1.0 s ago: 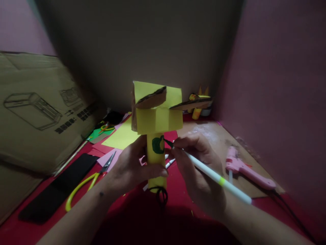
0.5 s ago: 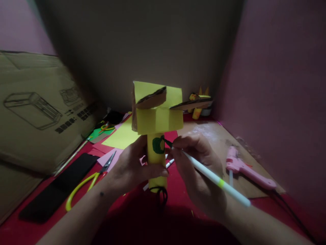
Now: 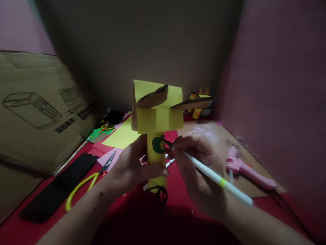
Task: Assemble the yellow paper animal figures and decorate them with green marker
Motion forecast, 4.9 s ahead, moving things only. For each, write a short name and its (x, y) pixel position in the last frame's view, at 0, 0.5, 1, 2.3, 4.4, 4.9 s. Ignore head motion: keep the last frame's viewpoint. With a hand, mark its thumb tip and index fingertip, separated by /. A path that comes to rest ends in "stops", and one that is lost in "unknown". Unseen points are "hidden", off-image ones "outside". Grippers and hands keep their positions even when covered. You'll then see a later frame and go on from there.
yellow paper and cardboard animal figure: (157, 125) (157, 125) (157, 125) (125, 123) hidden hidden
green marker with white barrel: (208, 172) (209, 172) (210, 172) (168, 172) (163, 168) (162, 169)
left hand: (166, 169)/(162, 145) (166, 170)/(163, 145) (168, 170)/(163, 147) (139, 155)/(149, 128) unknown
right hand: (176, 152)/(183, 157) (176, 151)/(183, 155) (176, 152)/(183, 157) (140, 153)/(135, 147) (144, 151)/(133, 149) (145, 151)/(133, 150)

